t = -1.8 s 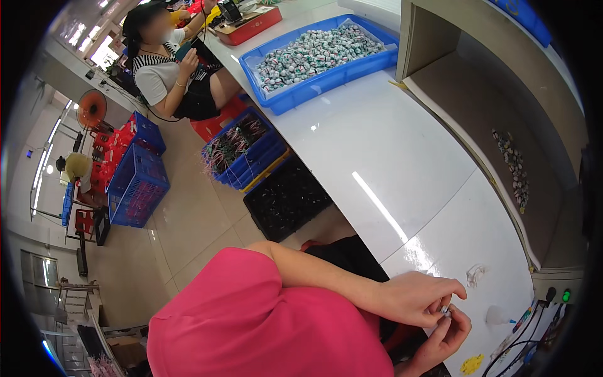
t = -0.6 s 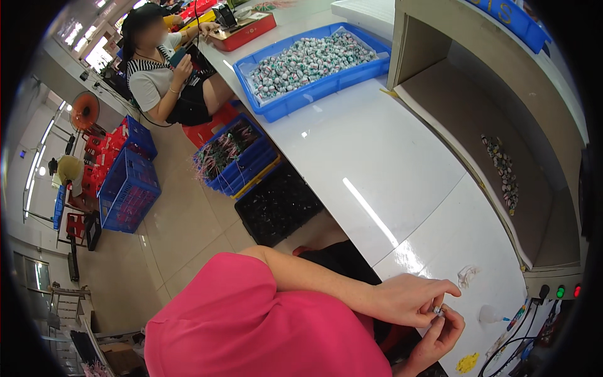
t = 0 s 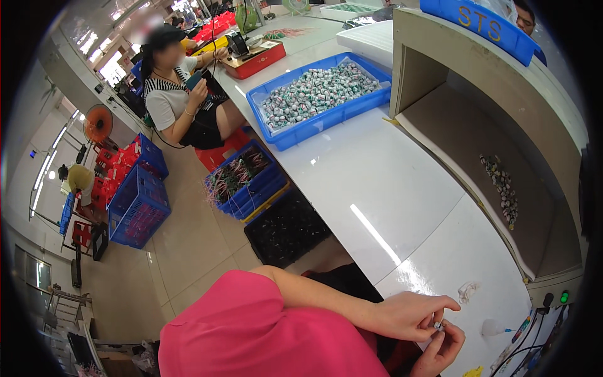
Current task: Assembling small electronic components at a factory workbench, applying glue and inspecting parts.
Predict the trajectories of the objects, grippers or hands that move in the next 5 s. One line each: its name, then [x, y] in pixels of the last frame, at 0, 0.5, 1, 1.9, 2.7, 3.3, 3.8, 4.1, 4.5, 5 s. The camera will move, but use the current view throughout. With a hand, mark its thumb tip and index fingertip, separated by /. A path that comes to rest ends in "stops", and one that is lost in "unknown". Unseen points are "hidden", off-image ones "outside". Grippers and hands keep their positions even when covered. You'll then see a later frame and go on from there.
small white and green figurine: [438, 326] [438, 326] [437, 327] [437, 325] [436, 326] [436, 326] [432, 313] [429, 319] [413, 320] [434, 313]
left hand: [429, 331]/[454, 307] [429, 330]/[453, 307] [429, 331]/[453, 307] [428, 331]/[453, 306] [428, 331]/[452, 306] [428, 331]/[451, 306] [424, 317]/[447, 293] [418, 321]/[441, 302] [401, 323]/[423, 307] [423, 317]/[446, 299]
right hand: [438, 332]/[445, 326] [439, 333]/[445, 326] [442, 334]/[447, 327] [442, 333]/[447, 326] [442, 334]/[447, 327] [442, 334]/[447, 326] [434, 324]/[443, 315] [428, 326]/[439, 317] [413, 328]/[424, 319] [436, 321]/[445, 312]

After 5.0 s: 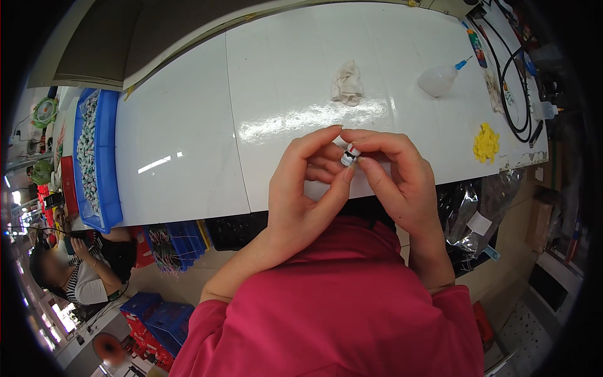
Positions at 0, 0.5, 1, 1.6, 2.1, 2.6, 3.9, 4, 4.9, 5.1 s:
small white and green figurine: [350, 156] [353, 157] [340, 153] [338, 153] [336, 152] [330, 153] [327, 159] [326, 161] [312, 198] [317, 192]
left hand: [345, 173]/[336, 129] [338, 170]/[337, 152] [327, 165]/[327, 149] [326, 165]/[325, 149] [326, 163]/[324, 149] [321, 163]/[319, 150] [312, 170]/[311, 159] [312, 172]/[310, 160] [291, 218]/[288, 209] [295, 211]/[293, 201]
right hand: [365, 160]/[358, 140] [363, 167]/[354, 143] [350, 162]/[339, 141] [347, 160]/[336, 142] [346, 157]/[335, 142] [340, 159]/[328, 144] [336, 164]/[324, 148] [336, 166]/[324, 151] [332, 195]/[323, 180] [337, 189]/[326, 175]

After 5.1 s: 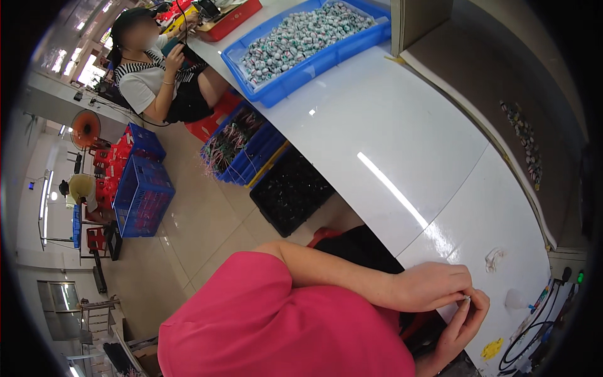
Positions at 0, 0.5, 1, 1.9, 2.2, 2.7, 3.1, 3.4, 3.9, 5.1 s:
small white and green figurine: [466, 298] [469, 299] [469, 299] [469, 300] [468, 302] [467, 303] [470, 303] [466, 310] hidden hidden
left hand: [458, 298]/[461, 292] [461, 299]/[464, 295] [462, 300]/[464, 295] [462, 303]/[465, 297] [460, 308]/[462, 300] [460, 306]/[463, 300] [461, 312]/[470, 304] [456, 320]/[467, 312] [366, 37]/[348, 6] [514, 123]/[519, 116]

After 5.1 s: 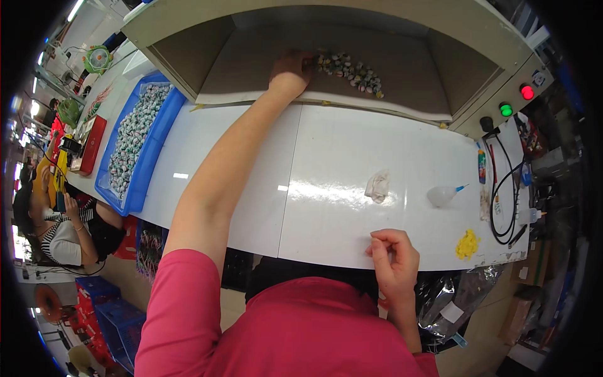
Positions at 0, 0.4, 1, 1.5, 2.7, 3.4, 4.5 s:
small white and green figurine: hidden [293, 85] [347, 226] [349, 224] [346, 222] [326, 216] [308, 224]
crumpled white cloth: [378, 187] [379, 177] [413, 116] stops
glue bottle with blue nozzle: [442, 195] [442, 195] [442, 195] [442, 195] [442, 195] [442, 195] [392, 246]
small piece of yellow tape: hidden [296, 84] [353, 225] [355, 228] [379, 242] [466, 244] hidden
left hand: [308, 66]/[309, 55] [292, 94]/[293, 83] [339, 232]/[347, 217] [341, 229]/[348, 215] [333, 217]/[346, 207] [322, 226]/[325, 206] [303, 235]/[311, 213]
right hand: [373, 241]/[374, 236] [367, 223]/[371, 210] [354, 236]/[359, 220] [350, 234]/[359, 222] [381, 243]/[383, 239] [466, 252]/[469, 247] [363, 251]/[378, 231]

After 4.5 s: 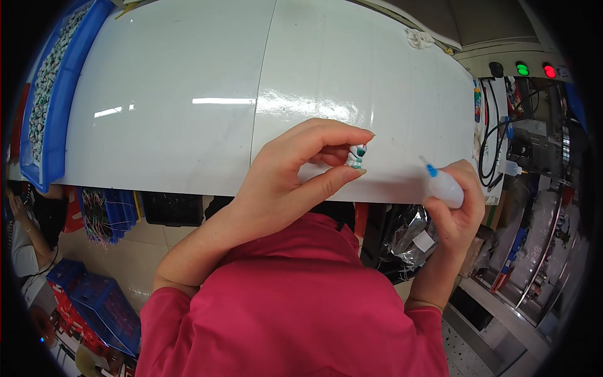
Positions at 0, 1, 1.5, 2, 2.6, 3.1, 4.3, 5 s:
small white and green figurine: [356, 156] [366, 154] [370, 149] [375, 152] [360, 145] [358, 144] [393, 152] [417, 146]
crumpled white cloth: [419, 39] [419, 39] [419, 39] [419, 39] [419, 39] [419, 39] [419, 39] [405, 47]
glue bottle with blue nozzle: [445, 188] [430, 187] [457, 119] stops
left hand: [345, 173]/[363, 138] [352, 174]/[377, 138] [361, 167]/[375, 131] [359, 166]/[385, 133] [346, 158]/[373, 127] [345, 157]/[371, 127] [341, 158]/[361, 109] [430, 52]/[427, 43]
right hand: [419, 193]/[441, 170] [412, 198]/[427, 172] [468, 130]/[479, 122] [371, 170]/[390, 155] [359, 158]/[373, 147] [361, 154]/[370, 142] [386, 165]/[398, 159] [413, 158]/[428, 153]

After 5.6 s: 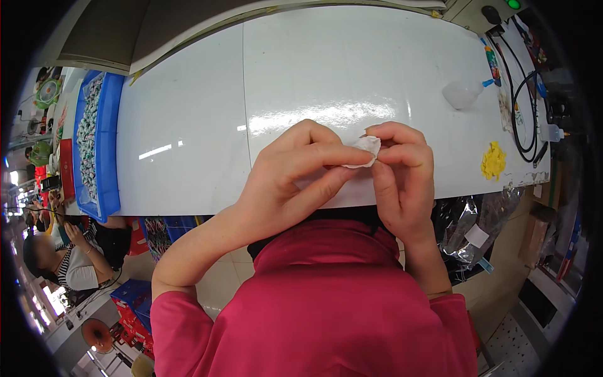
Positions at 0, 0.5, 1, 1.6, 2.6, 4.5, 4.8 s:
small white and green figurine: [368, 148] [368, 150] [358, 155] [340, 158] [335, 159] [333, 166] [333, 165]
crumpled white cloth: [364, 152] [329, 149] [301, 134] stops
left hand: [339, 173]/[361, 160] [306, 163]/[318, 147] [341, 179]/[345, 151] [326, 179]/[328, 160] [325, 179]/[324, 162] [322, 184]/[321, 169] [323, 183]/[321, 168]
right hand: [371, 162]/[380, 154] [365, 164]/[377, 153] [358, 171]/[375, 153] [342, 170]/[345, 158] [339, 171]/[341, 159] stops

